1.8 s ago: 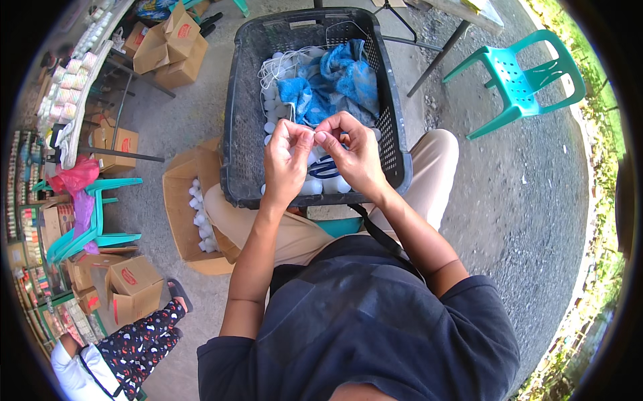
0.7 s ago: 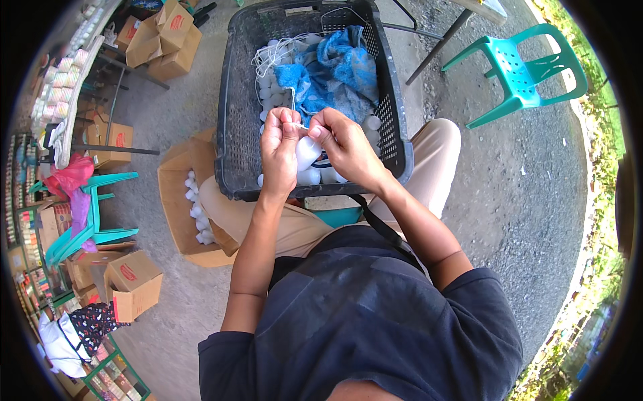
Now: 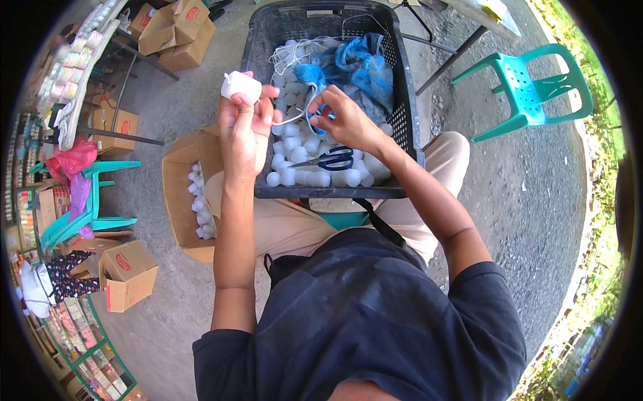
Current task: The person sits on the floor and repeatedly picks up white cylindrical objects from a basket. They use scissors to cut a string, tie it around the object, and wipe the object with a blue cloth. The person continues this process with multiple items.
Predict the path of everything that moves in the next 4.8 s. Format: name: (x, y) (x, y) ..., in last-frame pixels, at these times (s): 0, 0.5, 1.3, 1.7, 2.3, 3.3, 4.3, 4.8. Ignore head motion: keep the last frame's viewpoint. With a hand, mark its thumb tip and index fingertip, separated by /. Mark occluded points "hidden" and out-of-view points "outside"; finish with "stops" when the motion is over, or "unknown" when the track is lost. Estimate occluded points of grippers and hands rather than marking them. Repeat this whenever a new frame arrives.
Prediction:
white cylindrical candle: (241, 87) (274, 117) (319, 139) (320, 141) (321, 161) (259, 106) (192, 218) hidden
blue-handled scissors: (328, 159) (368, 144) (375, 114) (433, 105) (378, 133) (343, 178) (313, 161) (308, 152)
left hand: (232, 94)/(253, 76) (277, 122)/(279, 105) (322, 147)/(324, 129) (317, 152)/(330, 144) (310, 163)/(332, 158) (266, 121)/(251, 87) (197, 214)/(193, 212) (237, 99)/(239, 99)
right hand: (317, 120)/(316, 112) (369, 150)/(354, 136) (360, 136)/(354, 96) (400, 121)/(407, 76) (378, 148)/(353, 125) (350, 183)/(320, 185) (320, 167)/(317, 156) (313, 115)/(306, 104)

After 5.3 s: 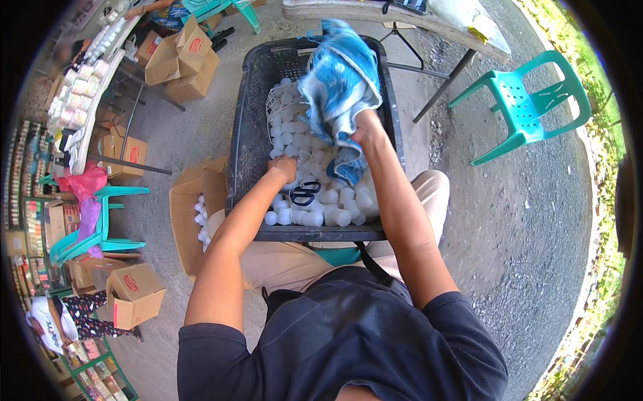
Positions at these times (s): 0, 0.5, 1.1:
blue cloth: (340, 90) (370, 109) (373, 121)
left hand: (289, 172)/(290, 159) (288, 172)/(284, 158) (330, 121)/(317, 90)
right hand: (349, 81)/(338, 78) (337, 92)/(328, 104) (335, 87)/(327, 94)

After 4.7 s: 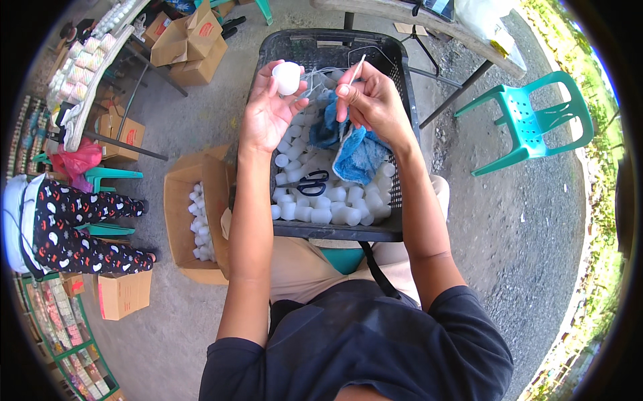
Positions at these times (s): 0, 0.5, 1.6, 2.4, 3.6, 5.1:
white cylindrical candle: (286, 77) (295, 111) (290, 100) (292, 102) (313, 109) (311, 113)
white string: (320, 82) (320, 85) (314, 85) (314, 85) (304, 83) (307, 81)
left hand: (271, 76)/(284, 62) (298, 86)/(302, 90) (276, 77)/(289, 81) (283, 78)/(292, 82) (309, 98)/(325, 91) (315, 92)/(319, 97)
right hand: (330, 88)/(336, 88) (322, 102)/(327, 99) (322, 106)/(325, 104) (322, 105)/(325, 105) (334, 93)/(325, 79) (333, 92)/(329, 87)

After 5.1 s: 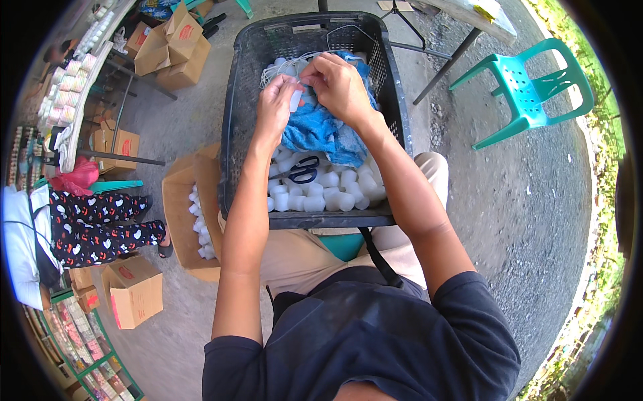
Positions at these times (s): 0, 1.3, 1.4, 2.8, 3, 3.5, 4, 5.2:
white cylindrical candle: (294, 100) (277, 98) (277, 98) (291, 100) (277, 82) (251, 71) (271, 72) (308, 160)
blue-handled scissors: (297, 170) (297, 170) (297, 170) (297, 170) (297, 170) (297, 170) (298, 175) (378, 137)
white string: (284, 68) (290, 67) (290, 67) (290, 69) (294, 65) (300, 73) (310, 66) (281, 84)
left hand: (296, 78)/(302, 83) (295, 80)/(295, 82) (296, 79)/(294, 81) (276, 72)/(291, 74) (247, 70)/(278, 62) (243, 68)/(255, 55) (274, 73)/(273, 65) (312, 166)/(314, 150)
right hand: (314, 76)/(309, 71) (308, 80)/(309, 76) (308, 80)/(310, 75) (299, 77)/(312, 66) (298, 75)/(303, 73) (292, 96)/(301, 96) (309, 175)/(304, 164) (364, 147)/(354, 108)

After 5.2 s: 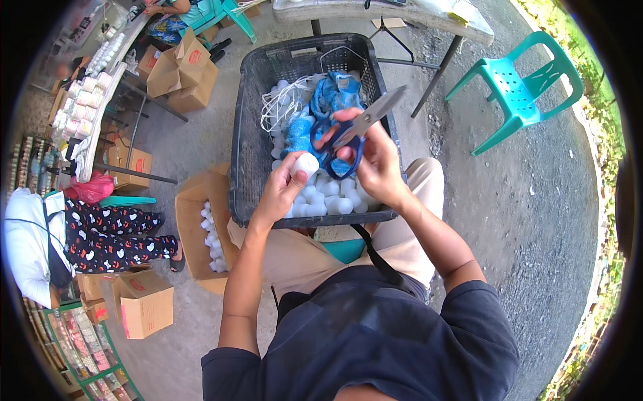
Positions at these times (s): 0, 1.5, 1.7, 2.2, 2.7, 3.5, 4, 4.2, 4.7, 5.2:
white cylindrical candle: (304, 166) (219, 153) (176, 195) hidden hidden hidden hidden hidden hidden hidden
white cylindrical candle: hidden hidden hidden hidden hidden (282, 127) (293, 98) (299, 83) (290, 80) (281, 78)
blue-handled scissors: (349, 133) (306, 170) (323, 191) (295, 179) stops
blue cloth: (327, 110) (327, 110) (327, 110) (311, 125) (324, 67) (334, 75) (308, 83) (316, 88) (309, 87) (303, 95)
left hand: (306, 170)/(310, 159) (207, 161)/(214, 142) (176, 192)/(175, 190) (195, 222)/(193, 221) (297, 165)/(297, 164) (288, 128)/(284, 120) (302, 104)/(288, 72) (302, 95)/(295, 72) (283, 86)/(282, 87) (274, 81)/(276, 75)
right hand: (349, 150)/(336, 116) (293, 162)/(293, 173) (314, 193)/(316, 178) (313, 152)/(305, 141) (343, 36)/(337, 35) (360, 59)/(344, 52) (290, 87)/(289, 75) (299, 87)/(293, 78) (290, 98)/(288, 76) (282, 96)/(282, 82)

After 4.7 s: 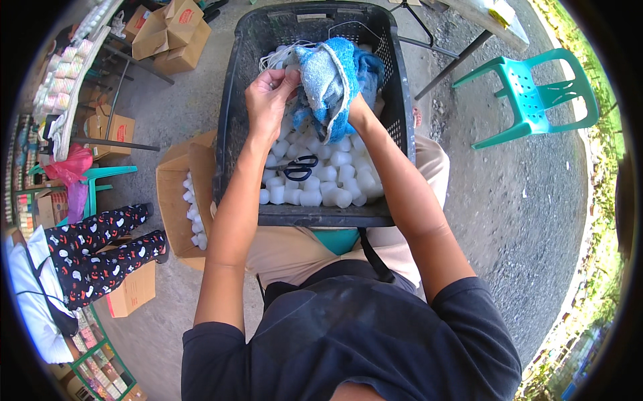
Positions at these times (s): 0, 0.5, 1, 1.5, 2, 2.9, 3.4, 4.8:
white cylindrical candle: (309, 70) (298, 66) (287, 62) (222, 49) (203, 62) (269, 88) (270, 90) (279, 76)
blue cloth: (334, 85) (324, 93) (330, 85) (327, 76) (337, 67) stops
left hand: (298, 74)/(294, 71) (288, 69)/(289, 58) (284, 65)/(285, 50) (220, 53)/(217, 37) (189, 65)/(197, 50) (288, 78)/(291, 85) (292, 81)/(290, 93) (301, 86)/(287, 59)
right hand: (304, 89)/(303, 59) (296, 86)/(295, 67) (310, 76)/(302, 50) (349, 42)/(346, 19) (288, 123)/(281, 119) (302, 81)/(302, 81) (302, 84)/(300, 79) (318, 76)/(304, 66)

